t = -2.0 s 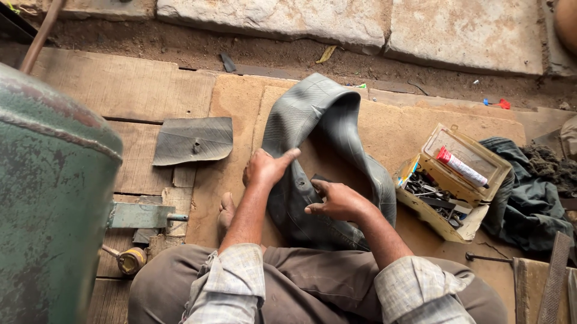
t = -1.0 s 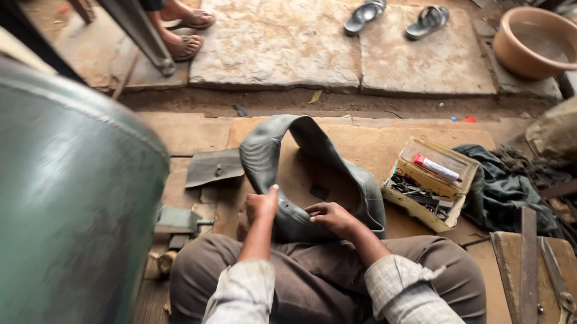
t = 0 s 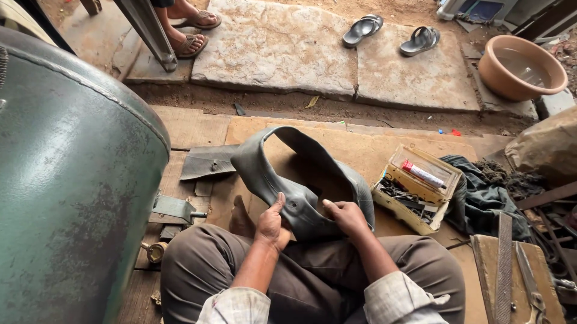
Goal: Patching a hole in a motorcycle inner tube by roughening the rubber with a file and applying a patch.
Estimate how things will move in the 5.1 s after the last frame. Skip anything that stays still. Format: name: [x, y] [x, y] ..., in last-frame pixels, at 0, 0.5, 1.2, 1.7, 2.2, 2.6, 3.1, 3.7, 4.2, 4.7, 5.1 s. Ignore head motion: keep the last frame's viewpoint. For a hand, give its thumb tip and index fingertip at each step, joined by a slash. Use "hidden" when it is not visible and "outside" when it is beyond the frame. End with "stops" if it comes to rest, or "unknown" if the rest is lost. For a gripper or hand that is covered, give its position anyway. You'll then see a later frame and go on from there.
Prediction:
grey rubber inner tube: [302, 184] [299, 178] [302, 180] [314, 188] [307, 191] [308, 193] [312, 195] [313, 195] [312, 194] [309, 191] [305, 188]
long flat metal file: [504, 272] [504, 272] [504, 272] [504, 272] [504, 272] [504, 272] [504, 272] [504, 265] [503, 264] [541, 180] [339, 212]
left hand: [280, 192]/[293, 190] [277, 190]/[291, 189] [279, 193]/[291, 194] [295, 198]/[307, 203] [271, 190]/[281, 191] [275, 192]/[284, 193] [282, 198]/[286, 197] stops
right hand: [325, 202]/[327, 213] [319, 194]/[316, 201] [324, 186]/[327, 186] [292, 183]/[292, 198] [339, 174]/[333, 179] [500, 240]/[511, 239] [496, 259]/[501, 256] [493, 279]/[510, 284] [494, 277]/[517, 283] [516, 224]/[505, 219] [352, 253]/[346, 249]

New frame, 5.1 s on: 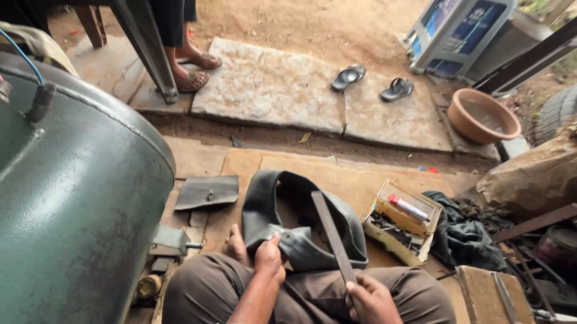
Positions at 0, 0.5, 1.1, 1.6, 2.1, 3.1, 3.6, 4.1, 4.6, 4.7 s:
grey rubber inner tube: [302, 221] [302, 217] [298, 208] [295, 209] [297, 210] stops
long flat metal file: [336, 245] [313, 244] [314, 251] [280, 211] [309, 259] [297, 220] [282, 210] [299, 240] [316, 269] [314, 265]
left hand: [277, 233]/[283, 232] [277, 233]/[282, 235] [293, 249]/[284, 246] [292, 251]/[289, 248] [294, 250]/[289, 249] [292, 250]/[289, 244] [291, 250]/[289, 245] [294, 251]/[291, 249] stops
right hand: [349, 286]/[343, 283] [329, 283]/[323, 275] [340, 299]/[340, 280] [299, 249]/[302, 234] [337, 308]/[338, 288] [316, 259]/[319, 242] [299, 244]/[302, 229] [320, 284]/[323, 265] [343, 317]/[343, 298] [344, 320]/[341, 302]

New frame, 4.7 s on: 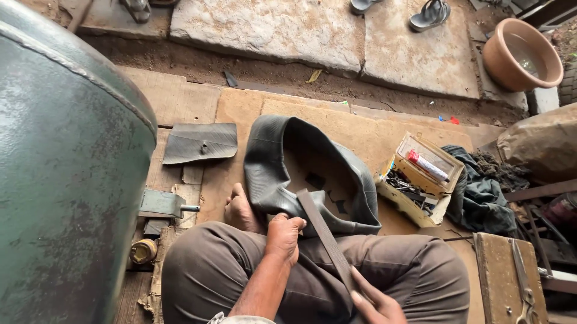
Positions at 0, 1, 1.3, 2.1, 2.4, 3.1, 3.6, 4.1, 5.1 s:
long flat metal file: [327, 242] [306, 184] [330, 246] [313, 195] [328, 203] [325, 222] [314, 176] [307, 192] [325, 230]
left hand: [304, 222]/[297, 220] [303, 223]/[301, 215] [306, 222]/[301, 218] [310, 222]/[310, 217] [306, 223]/[298, 221] [303, 223]/[297, 221] [304, 225]/[303, 224] stops
right hand: [356, 298]/[352, 275] [323, 228]/[327, 205] [360, 308]/[358, 284] [328, 242]/[333, 220] [344, 251]/[346, 228] [345, 269]/[347, 246] [327, 221]/[331, 198] [320, 233]/[325, 211] [351, 268]/[347, 250]

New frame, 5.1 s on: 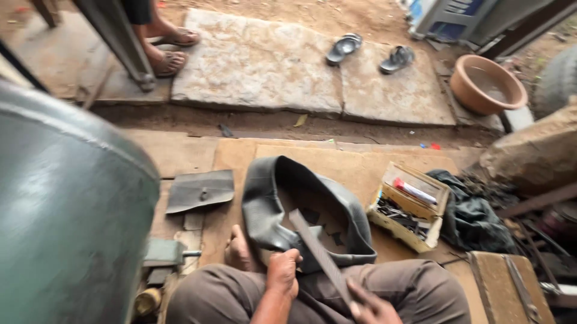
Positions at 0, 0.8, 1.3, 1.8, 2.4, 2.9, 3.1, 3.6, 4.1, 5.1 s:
grey rubber inner tube: [305, 213] [304, 204] [305, 206] [303, 205] stops
long flat metal file: [323, 261] [329, 274] [324, 243] [302, 206] [298, 210] [310, 241] [298, 213] [305, 235] [326, 272] [297, 208]
left hand: [298, 253]/[298, 255] [296, 252]/[293, 254] [298, 253]/[297, 254] [297, 254]/[297, 253] [300, 254]/[300, 254] [301, 252]/[300, 250] [301, 252]/[301, 245] [301, 250]/[301, 240] [302, 253]/[297, 247] [299, 251]/[302, 239]
right hand: [352, 297]/[347, 279] [359, 323]/[356, 300] [350, 291]/[348, 268] [317, 246]/[318, 225] [313, 245]/[315, 224] [334, 291]/[333, 265] [314, 251]/[316, 230] [326, 279]/[328, 256] [351, 319]/[348, 294] [314, 247]/[316, 225]

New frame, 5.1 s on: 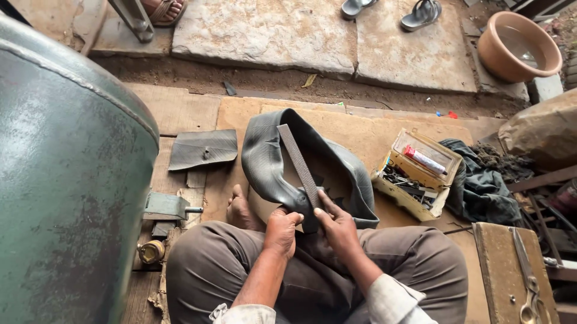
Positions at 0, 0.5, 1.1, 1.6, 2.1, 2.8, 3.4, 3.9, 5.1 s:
grey rubber inner tube: [307, 170] [318, 175] [321, 174] [318, 169] [311, 171] stops
long flat metal file: [304, 175] [314, 203] [315, 193] [311, 195] [320, 217] [303, 201] [324, 224] [332, 226] [315, 178]
left hand: [302, 217]/[306, 206] [307, 220]/[312, 209] [305, 218]/[303, 214] [305, 214]/[299, 209] [304, 216]/[304, 208] [291, 203]/[301, 207] stops
right hand: [318, 214]/[321, 193] [328, 249]/[329, 226] [323, 232]/[321, 234] [326, 230]/[322, 234] [340, 260]/[334, 271] [328, 247]/[329, 265] [354, 271]/[354, 283] [368, 275]/[371, 292] [338, 225]/[337, 241]

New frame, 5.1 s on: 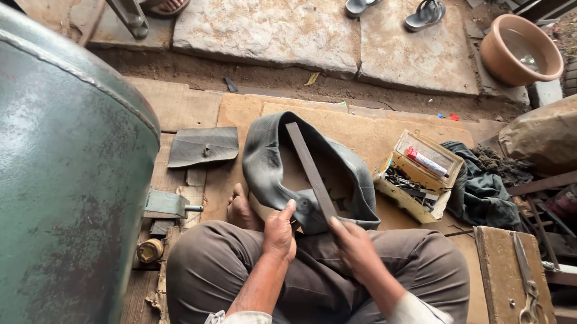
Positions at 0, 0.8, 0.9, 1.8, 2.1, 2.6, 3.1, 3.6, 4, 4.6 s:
long flat metal file: [314, 177] [323, 206] [329, 233] [306, 198] [320, 194] [302, 165] [310, 203] [331, 234] [304, 167] [304, 171]
left hand: [293, 202]/[299, 206] [298, 212]/[298, 209] [299, 212]/[299, 209] [302, 215]/[305, 208] stops
right hand: [335, 224]/[333, 240] [351, 254]/[351, 270] [362, 279]/[363, 296] [328, 244]/[329, 260] [343, 239]/[345, 257] [322, 212]/[323, 228] [335, 249]/[335, 266] [363, 277]/[363, 293] [324, 211]/[324, 228] [324, 215]/[324, 232]

